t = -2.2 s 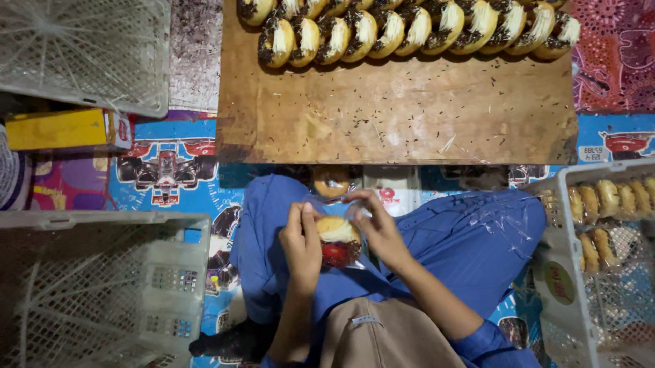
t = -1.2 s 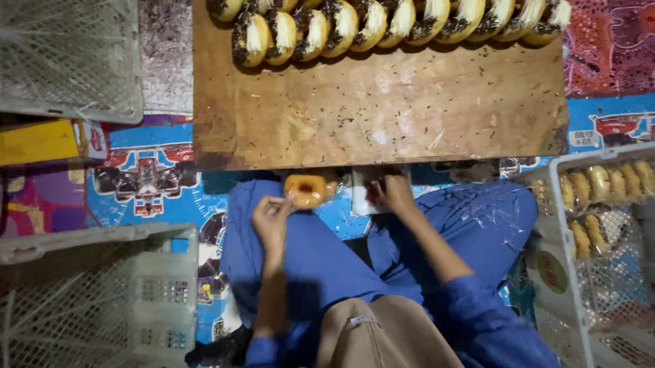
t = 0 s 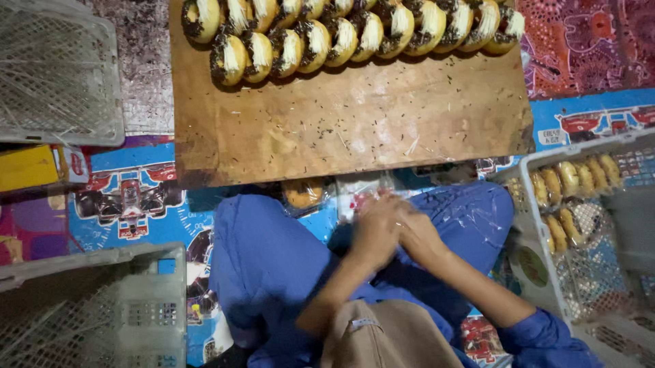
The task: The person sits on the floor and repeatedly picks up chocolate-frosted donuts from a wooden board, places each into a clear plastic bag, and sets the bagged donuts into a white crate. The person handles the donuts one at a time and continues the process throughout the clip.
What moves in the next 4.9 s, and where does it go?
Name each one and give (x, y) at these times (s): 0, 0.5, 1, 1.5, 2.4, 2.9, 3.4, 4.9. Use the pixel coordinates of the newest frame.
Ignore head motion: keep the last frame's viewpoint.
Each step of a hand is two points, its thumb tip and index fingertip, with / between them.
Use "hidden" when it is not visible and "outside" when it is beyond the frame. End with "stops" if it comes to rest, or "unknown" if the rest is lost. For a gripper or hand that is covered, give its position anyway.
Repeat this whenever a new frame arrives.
chocolate-frosted donut: (228, 59) (228, 59) (237, 58) (250, 178) (360, 287) (374, 293) (296, 228) (271, 246)
clear plastic bag with red logo: (368, 202) (299, 178) (183, 172) (230, 176) (358, 275) (372, 282) (296, 226) (272, 247)
left hand: (401, 222)/(405, 204) (247, 198)/(254, 151) (152, 187)/(167, 172) (204, 186)/(223, 154) (333, 248)/(342, 233) (355, 263)/(350, 264) (275, 237)/(269, 208) (253, 260)/(254, 267)
right hand: (387, 228)/(378, 218) (294, 220)/(284, 182) (244, 83)/(253, 30) (264, 206)/(276, 163) (344, 249)/(338, 235) (368, 276)/(345, 258) (432, 219)/(434, 173) (301, 243)/(303, 246)

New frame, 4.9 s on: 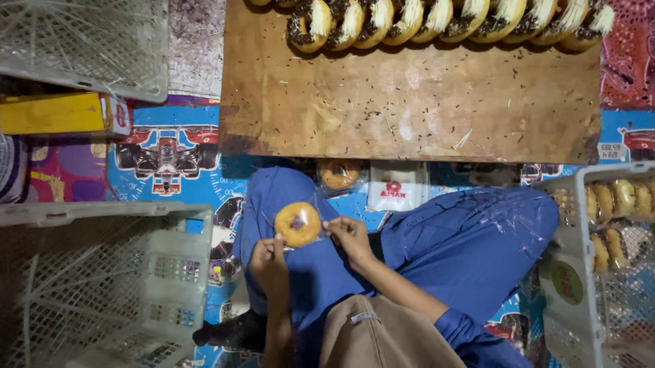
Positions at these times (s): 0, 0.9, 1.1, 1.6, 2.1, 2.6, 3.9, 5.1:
chocolate-frosted donut: (298, 224) (351, 187) hidden hidden hidden hidden hidden hidden
stack of bagged donuts: hidden (355, 193) (432, 213) (545, 287) outside outside outside outside
clear plastic bag with red logo: (299, 225) (351, 187) hidden hidden hidden hidden hidden hidden
clear plastic bag with red logo: (395, 187) (395, 187) (395, 187) (395, 187) (395, 187) (395, 187) (407, 188) (236, 130)
left hand: (278, 235)/(279, 243) (352, 180)/(351, 181) (427, 242)/(407, 188) (475, 321)/(503, 236) (583, 301)/(568, 210) (389, 204)/(381, 182) (423, 200)/(429, 193) (213, 123)/(222, 116)
right hand: (326, 224)/(327, 227) (358, 189)/(352, 185) (417, 241)/(447, 205) (483, 307)/(531, 260) (623, 278)/outside (632, 211)/outside (416, 217)/(410, 202) (296, 92)/(298, 58)

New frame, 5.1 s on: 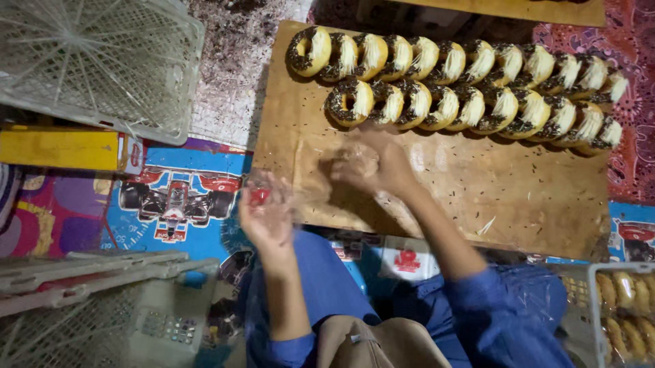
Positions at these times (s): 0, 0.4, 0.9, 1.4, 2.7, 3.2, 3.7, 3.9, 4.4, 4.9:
chocolate-frosted donut: (350, 102) (349, 133) (348, 247) (416, 307) outside (382, 323) (415, 332) (386, 342) (347, 301) (330, 274)
clear plastic bag with red logo: (265, 197) (267, 194) (345, 250) (421, 309) outside (387, 322) (416, 332) (388, 345) (349, 296) (330, 278)
left hand: (245, 191)/(253, 182) (229, 200)/(250, 181) (316, 237)/(333, 210) (383, 273)/(373, 241) (398, 340)/(401, 332) (361, 315)/(371, 287) (361, 327)/(363, 286) (363, 295)/(366, 298) (309, 267)/(311, 270) (311, 275)/(307, 283)
right hand: (339, 175)/(344, 144) (345, 162)/(370, 121) (360, 285)/(384, 232) (417, 328)/(420, 326) outside/(429, 363) (522, 281)/(524, 270) (403, 334)/(419, 280) (399, 318)/(383, 286) (370, 254)/(366, 251) (377, 263)/(375, 264)

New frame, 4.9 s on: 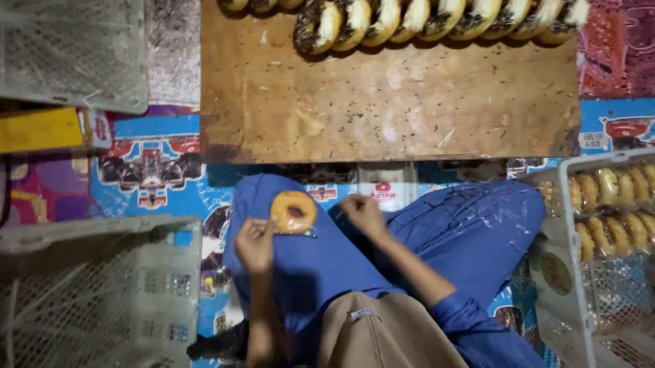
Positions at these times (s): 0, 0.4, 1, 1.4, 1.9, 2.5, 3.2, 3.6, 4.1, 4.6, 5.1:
chocolate-frosted donut: (293, 212) (324, 181) stops
chocolate-frosted donut: (317, 28) (317, 28) (317, 28) (317, 28) (317, 28) (315, 180) (365, 278) (384, 298) (337, 258) (355, 237) (325, 236)
clear plastic bag with red logo: (294, 215) (324, 183) stops
clear plastic bag with red logo: (384, 188) (372, 188) (374, 188) (420, 189) (232, 159) (259, 163) (370, 289) (388, 307) (338, 259) (356, 242) (323, 234)
left hand: (277, 217)/(273, 224) (309, 180)/(303, 180) (362, 190)/(351, 177) (433, 234)/(427, 201) (206, 161)/(223, 151) (224, 175)/(250, 137) (320, 225)/(342, 204) (357, 247)/(361, 247) (317, 233)/(336, 223) (326, 249)/(301, 216) (288, 205)/(291, 211)
right hand: (345, 199)/(344, 201) (372, 177)/(371, 158) (377, 194)/(377, 184) (397, 197)/(402, 170) (312, 91)/(323, 44) (325, 213)/(346, 165) (353, 238)/(347, 226) (368, 273)/(349, 255) (447, 195)/(449, 187) (347, 236)/(359, 189) (342, 185)/(338, 195)

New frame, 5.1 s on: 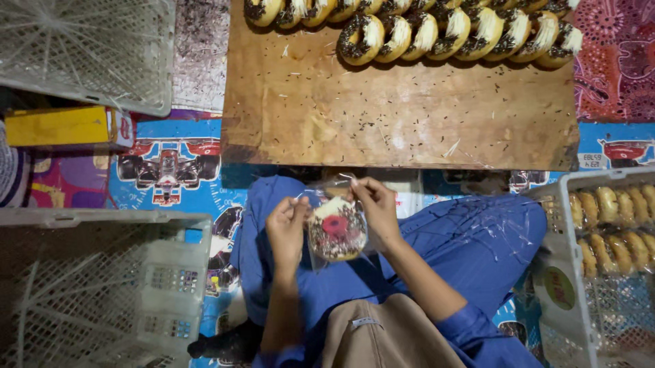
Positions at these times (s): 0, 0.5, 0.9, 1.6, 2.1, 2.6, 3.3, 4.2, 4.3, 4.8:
chocolate-frosted donut: (337, 229) (300, 209) (334, 185) stops
chocolate-frosted donut: (360, 40) (360, 40) (360, 40) (360, 40) (360, 40) (342, 103) (330, 166) (392, 259) (388, 257) (320, 200)
clear plastic bag with red logo: (336, 225) (301, 211) (334, 187) stops
clear plastic bag with red logo: (391, 197) (391, 197) (383, 196) (397, 193) (305, 150) (273, 133) (325, 167) (395, 261) (392, 259) (323, 202)
left hand: (304, 200)/(306, 207) (283, 216)/(279, 221) (315, 184)/(308, 189) (425, 219)/(432, 205) (280, 146)/(295, 144) (236, 141)/(261, 124) (313, 169)/(310, 132) (369, 230)/(370, 227) (369, 235)/(367, 233) (316, 213)/(305, 186)
right hand: (355, 183)/(351, 193) (329, 213)/(328, 217) (385, 183)/(391, 169) (408, 220)/(402, 207) (336, 187)/(324, 163) (344, 120)/(353, 74) (345, 200)/(362, 150) (391, 241)/(374, 223) (388, 242)/(375, 223) (419, 233)/(443, 188)

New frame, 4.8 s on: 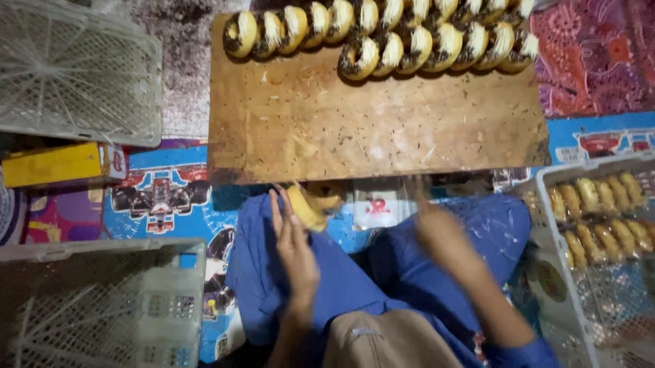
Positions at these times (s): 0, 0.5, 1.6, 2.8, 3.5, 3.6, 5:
chocolate-frosted donut: (305, 208) (334, 260) (325, 197) hidden hidden hidden hidden
chocolate-frosted donut: (358, 58) (358, 58) (358, 58) (358, 58) (325, 162) (323, 169) (356, 182)
clear plastic bag with red logo: (305, 206) (334, 260) (325, 199) hidden hidden hidden hidden
clear plastic bag with red logo: (380, 205) (380, 205) (370, 207) (335, 171) (273, 155) (279, 152) (295, 172)
left hand: (302, 221)/(292, 197) (310, 226)/(322, 229) (310, 197)/(301, 195) (312, 174)/(319, 160) (242, 172)/(257, 147) (256, 176)/(270, 149) (268, 186)/(281, 158)
right hand: (406, 236)/(422, 189) (346, 233)/(334, 215) (375, 194)/(376, 182) (335, 221)/(323, 184) (328, 184)/(354, 132) (323, 192)/(351, 136) (345, 197)/(394, 135)

